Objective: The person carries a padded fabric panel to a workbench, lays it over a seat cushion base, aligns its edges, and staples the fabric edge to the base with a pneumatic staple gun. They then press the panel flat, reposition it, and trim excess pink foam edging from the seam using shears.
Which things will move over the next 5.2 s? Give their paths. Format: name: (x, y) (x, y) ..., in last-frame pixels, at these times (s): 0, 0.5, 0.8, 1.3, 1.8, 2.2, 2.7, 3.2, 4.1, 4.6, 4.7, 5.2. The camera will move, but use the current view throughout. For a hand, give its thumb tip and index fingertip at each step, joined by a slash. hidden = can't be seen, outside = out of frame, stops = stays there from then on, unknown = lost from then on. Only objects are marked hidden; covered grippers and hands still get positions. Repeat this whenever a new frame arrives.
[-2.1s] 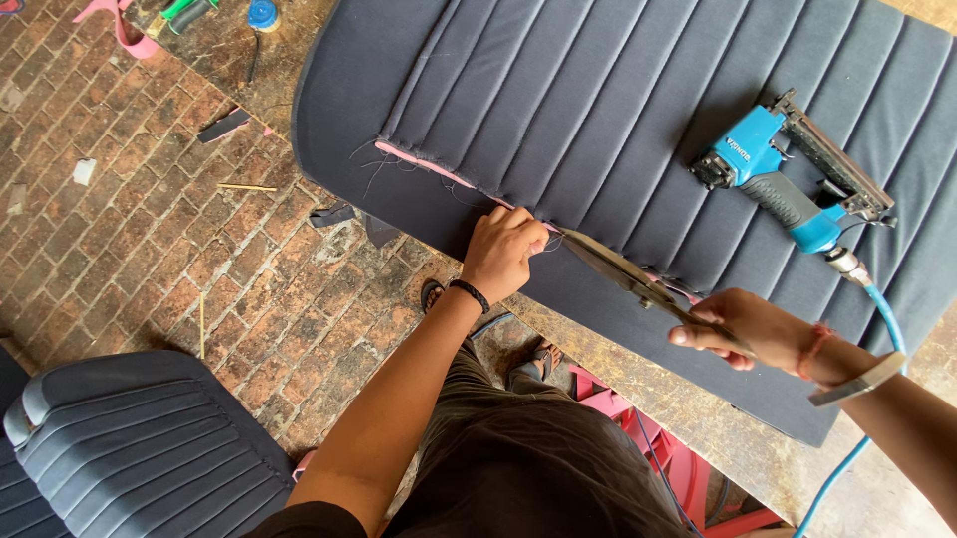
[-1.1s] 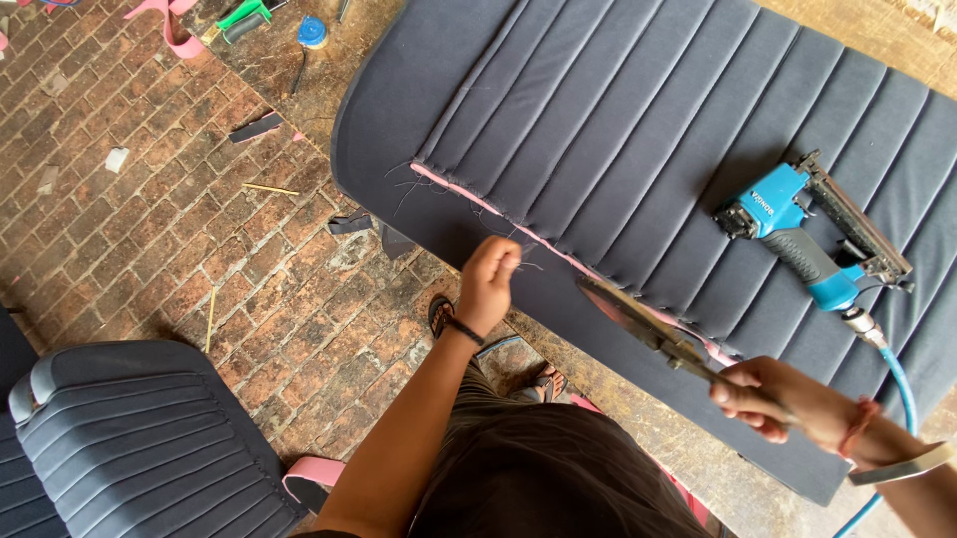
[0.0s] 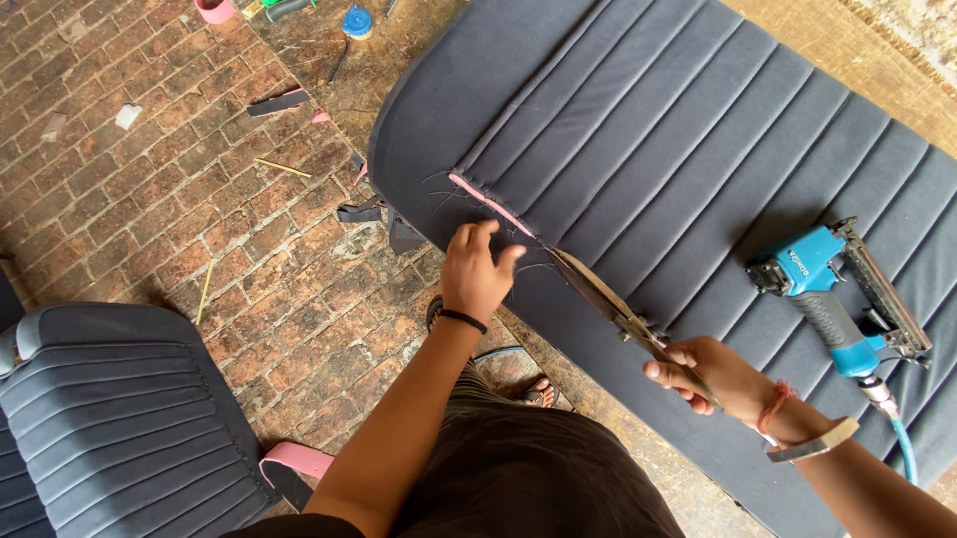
large metal shears: (631, 326) (601, 292) (608, 304) (593, 294) (583, 286) (552, 256) (540, 248) (589, 277) (604, 273) (567, 271) (560, 263) (566, 258)
left hand: (523, 245)/(497, 229) (510, 237)/(497, 233) (512, 228)/(502, 226) (483, 218)/(486, 219) (473, 210)/(461, 199) (463, 193)/(458, 197) (459, 203)/(457, 208) (484, 214)/(466, 207) (383, 158)/(379, 132) (470, 181)/(467, 186) (468, 184)/(467, 186) (456, 165)/(454, 167)
right hand: (644, 367)/(675, 390) (616, 316)/(643, 343) (622, 339)/(647, 363) (606, 327)/(635, 350) (595, 315)/(621, 338) (570, 273)/(594, 306) (547, 284)/(578, 302) (582, 317)/(590, 336) (590, 308)/(602, 336) (599, 279)/(611, 321) (588, 276)/(606, 312) (598, 268)/(616, 305)

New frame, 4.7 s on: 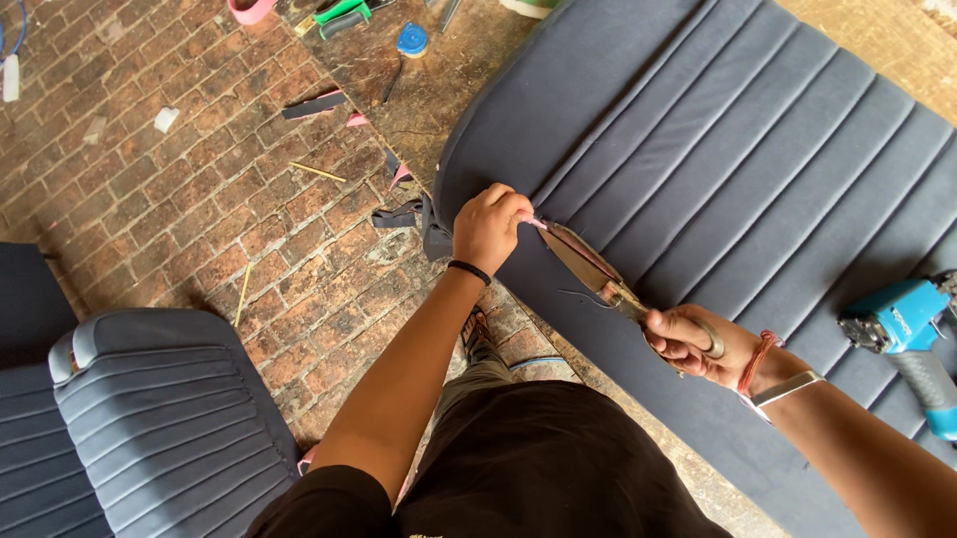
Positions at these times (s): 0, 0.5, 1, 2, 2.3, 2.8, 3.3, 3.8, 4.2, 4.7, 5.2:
large metal shears: (621, 296) (628, 292) (614, 287) (614, 278) (618, 274) (620, 283) (612, 278) (595, 306) (657, 406) outside outside
small pink foam trimming: (532, 221) (524, 215) (521, 214) hidden hidden (511, 204) (504, 205) (504, 203) (458, 213) hidden hidden
left hand: (525, 210)/(524, 213) (514, 193)/(512, 195) (512, 207)/(512, 201) (531, 214)/(527, 219) (528, 210)/(525, 218) (496, 191)/(494, 190) (491, 203)/(498, 196) (490, 197)/(492, 183) (457, 213)/(455, 204) (701, 470)/(742, 405) outside
right hand: (653, 313)/(669, 349) (666, 306)/(681, 342) (636, 320)/(666, 338) (644, 305)/(672, 322) (646, 286)/(671, 313) (651, 299)/(675, 333) (626, 317)/(666, 327) (610, 350)/(645, 347) (642, 448)/(672, 473) outside outside

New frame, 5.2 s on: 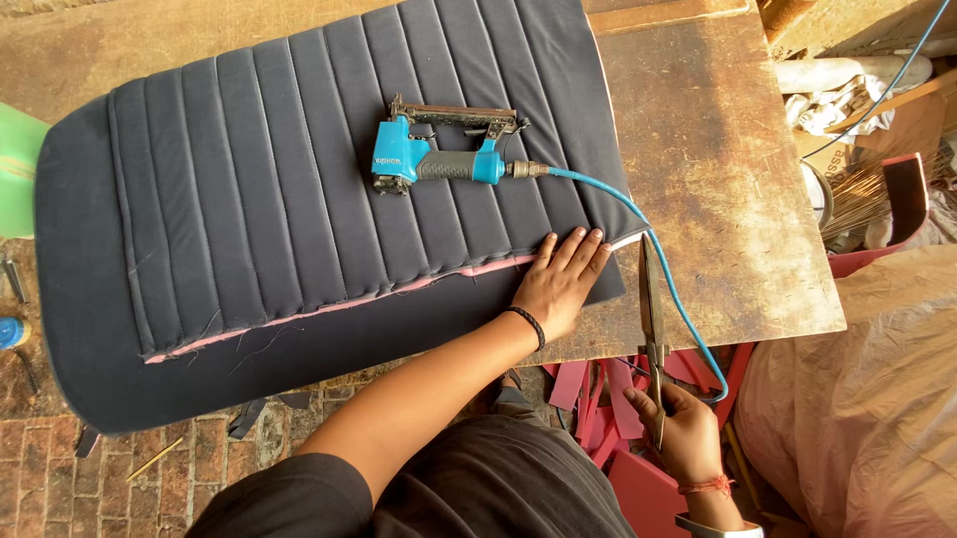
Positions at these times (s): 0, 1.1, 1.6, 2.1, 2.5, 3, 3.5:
large metal shears: (653, 350) (597, 340) (582, 331) (603, 342) (635, 364) (645, 372) (564, 312)
left hand: (575, 298)/(605, 241) (460, 274)/(452, 275) (440, 274)/(436, 270) (521, 259)/(525, 261) (547, 262)/(541, 265) (536, 291)/(538, 291) (426, 332)/(432, 295)
right hand: (628, 391)/(639, 410) (578, 380)/(588, 396) (569, 373)/(579, 387) (587, 382)/(595, 400) (618, 402)/(619, 424) (614, 404)/(607, 422) (546, 354)/(556, 373)

